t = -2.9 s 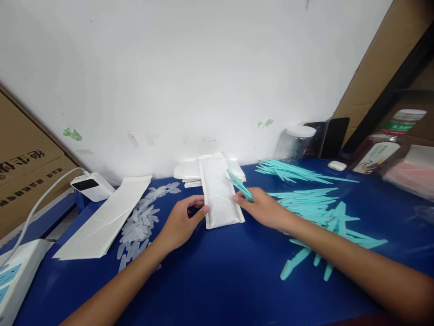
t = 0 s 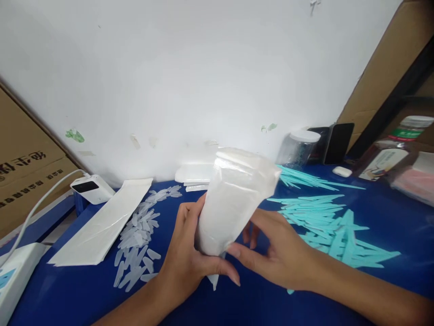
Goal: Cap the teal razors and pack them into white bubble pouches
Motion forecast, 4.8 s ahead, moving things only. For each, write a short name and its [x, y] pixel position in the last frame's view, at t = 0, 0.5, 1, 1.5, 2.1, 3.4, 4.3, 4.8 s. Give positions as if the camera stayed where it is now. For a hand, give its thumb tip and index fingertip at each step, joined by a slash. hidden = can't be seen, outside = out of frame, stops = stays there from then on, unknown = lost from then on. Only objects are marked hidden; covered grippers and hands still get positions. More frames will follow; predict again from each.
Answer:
white bubble pouch: [232, 204] [225, 190] [219, 198] [225, 245] [234, 274] [242, 281] [213, 169] [208, 167]
left hand: [239, 268]/[212, 203] [217, 222]/[220, 219] [218, 224]/[213, 208] [232, 247]/[233, 226] [220, 226]/[225, 213] [206, 216]/[208, 194] [218, 239]/[224, 240] [145, 191]/[142, 190]
right hand: [229, 246]/[229, 231] [244, 205]/[233, 193] [238, 208]/[236, 209] [240, 206]/[235, 196] [235, 213]/[228, 210] [216, 202]/[220, 218] [180, 178]/[188, 175] [239, 177]/[248, 185]

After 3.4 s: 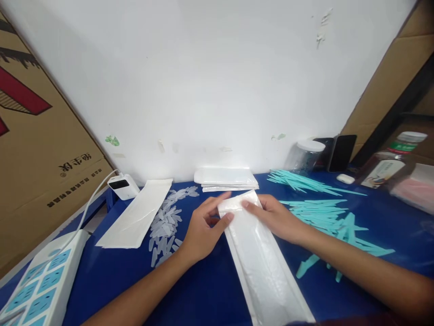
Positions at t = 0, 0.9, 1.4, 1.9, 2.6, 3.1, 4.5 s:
white bubble pouch: [261, 263] [227, 172] [224, 170] stops
teal razor: hidden hidden hidden hidden [283, 200] [245, 208] [244, 219]
clear razor cap: hidden hidden hidden [195, 196] [220, 205] [229, 209] [227, 222]
left hand: [232, 210]/[230, 193] [238, 232]/[241, 233] [171, 189]/[167, 188] [195, 197]/[196, 199] [219, 204]/[219, 206] [227, 209]/[228, 208] [225, 221]/[226, 220]
right hand: [240, 199]/[241, 213] [199, 179]/[205, 177] [254, 180]/[260, 188] [281, 177]/[283, 180] [286, 201]/[288, 202] [252, 209]/[250, 212] [273, 180]/[274, 180]

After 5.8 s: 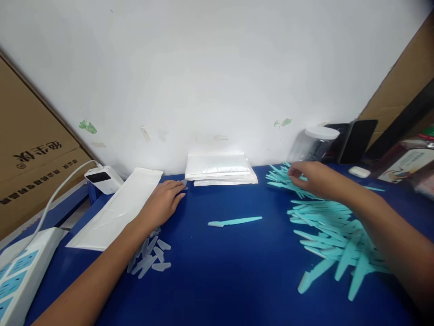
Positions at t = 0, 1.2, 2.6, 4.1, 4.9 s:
teal razor: hidden [244, 202] [245, 206] [233, 214] [233, 214]
clear razor cap: hidden [208, 206] [220, 210] [216, 215] [216, 215]
clear razor cap: hidden hidden hidden [201, 200] [216, 208]
left hand: [185, 193]/[188, 187] [208, 210]/[210, 210] [216, 211]/[222, 210] [200, 202]/[203, 199] [215, 209]/[218, 208]
right hand: [290, 178]/[290, 180] [249, 202]/[243, 204] [252, 206]/[243, 208] [284, 186]/[290, 185] [250, 208]/[244, 210]

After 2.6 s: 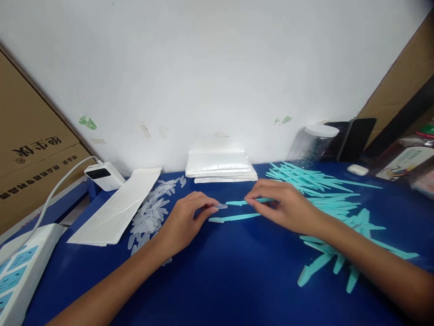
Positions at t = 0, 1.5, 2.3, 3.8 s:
teal razor: [245, 202] [234, 211] stops
clear razor cap: hidden [201, 197] [217, 204] hidden
left hand: [217, 207]/[222, 206] [200, 199]/[204, 196] [215, 205]/[218, 204] [188, 188]/[188, 178]
right hand: [252, 202]/[244, 204] [284, 183]/[289, 183] [251, 204]/[245, 206] [245, 204]/[241, 204]

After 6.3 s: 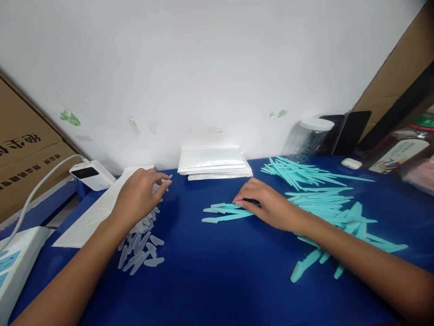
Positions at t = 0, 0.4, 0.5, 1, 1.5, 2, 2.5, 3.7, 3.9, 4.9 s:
teal razor: [229, 217] [229, 217] [229, 217] [229, 217] [229, 217] [229, 217] [229, 217] [229, 217] [222, 235] [223, 238]
teal razor: [225, 209] [225, 209] [225, 209] [225, 209] [225, 209] [225, 209] [225, 209] [225, 209] [220, 231] [222, 233]
teal razor: [236, 208] [236, 208] [236, 208] [236, 208] [236, 208] [236, 208] [236, 208] [236, 208] [227, 225] [230, 225]
teal razor: [232, 206] [234, 206] [234, 206] [234, 206] [234, 206] [234, 206] [234, 206] [234, 206] [228, 220] [230, 220]
teal razor: hidden hidden hidden hidden hidden [240, 187] [234, 199] [233, 203] [226, 227] [229, 223]
clear razor cap: [210, 220] [210, 220] [210, 220] [210, 220] [210, 220] [210, 220] [210, 220] [210, 220] [207, 242] [208, 247]
clear razor cap: [210, 210] [210, 210] [210, 210] [210, 210] [210, 210] [210, 210] [210, 210] [210, 210] [205, 235] [206, 240]
clear razor cap: hidden hidden hidden hidden [179, 190] [201, 193] [207, 198] hidden hidden hidden
clear razor cap: hidden hidden hidden hidden hidden hidden hidden [171, 203] [175, 204] [186, 195]
left hand: [174, 183]/[172, 181] [173, 191]/[176, 188] [171, 190]/[175, 187] [172, 191]/[169, 193] [183, 187]/[185, 183] [200, 194]/[198, 189] [208, 202]/[204, 196] [173, 204]/[171, 201] [177, 204]/[172, 205] [188, 198]/[184, 199]
right hand: [238, 203]/[235, 207] [255, 180]/[251, 184] [258, 177]/[255, 180] [287, 156]/[286, 160] [279, 175]/[288, 178] [252, 187]/[252, 189] [241, 200]/[242, 204] [238, 212]/[234, 207] [235, 221]/[229, 216] unknown

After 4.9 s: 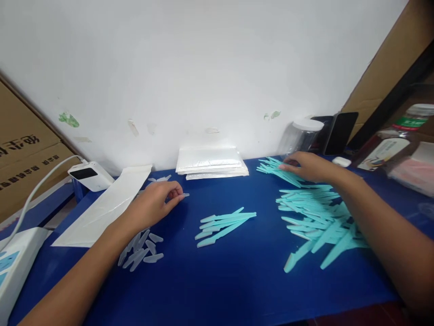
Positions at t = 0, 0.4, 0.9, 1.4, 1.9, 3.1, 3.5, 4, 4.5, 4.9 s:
teal razor: hidden hidden [243, 186] [236, 199] [231, 209] stops
teal razor: hidden hidden hidden hidden hidden hidden [285, 178] [238, 198] [237, 200] [233, 202]
clear razor cap: [184, 195] [187, 196] [205, 198] [210, 201] [214, 213] [212, 202] [212, 202] [212, 202] hidden hidden
clear razor cap: hidden hidden hidden hidden hidden [187, 208] [188, 207] [203, 202] [214, 207] [214, 203]
left hand: [186, 198]/[182, 199] [189, 199]/[186, 200] [202, 199]/[205, 199] [208, 203]/[209, 201] [191, 194]/[192, 188] [185, 199]/[186, 203] [191, 204]/[182, 205] [204, 204]/[200, 208] [212, 207]/[212, 211] [213, 205]/[214, 205]

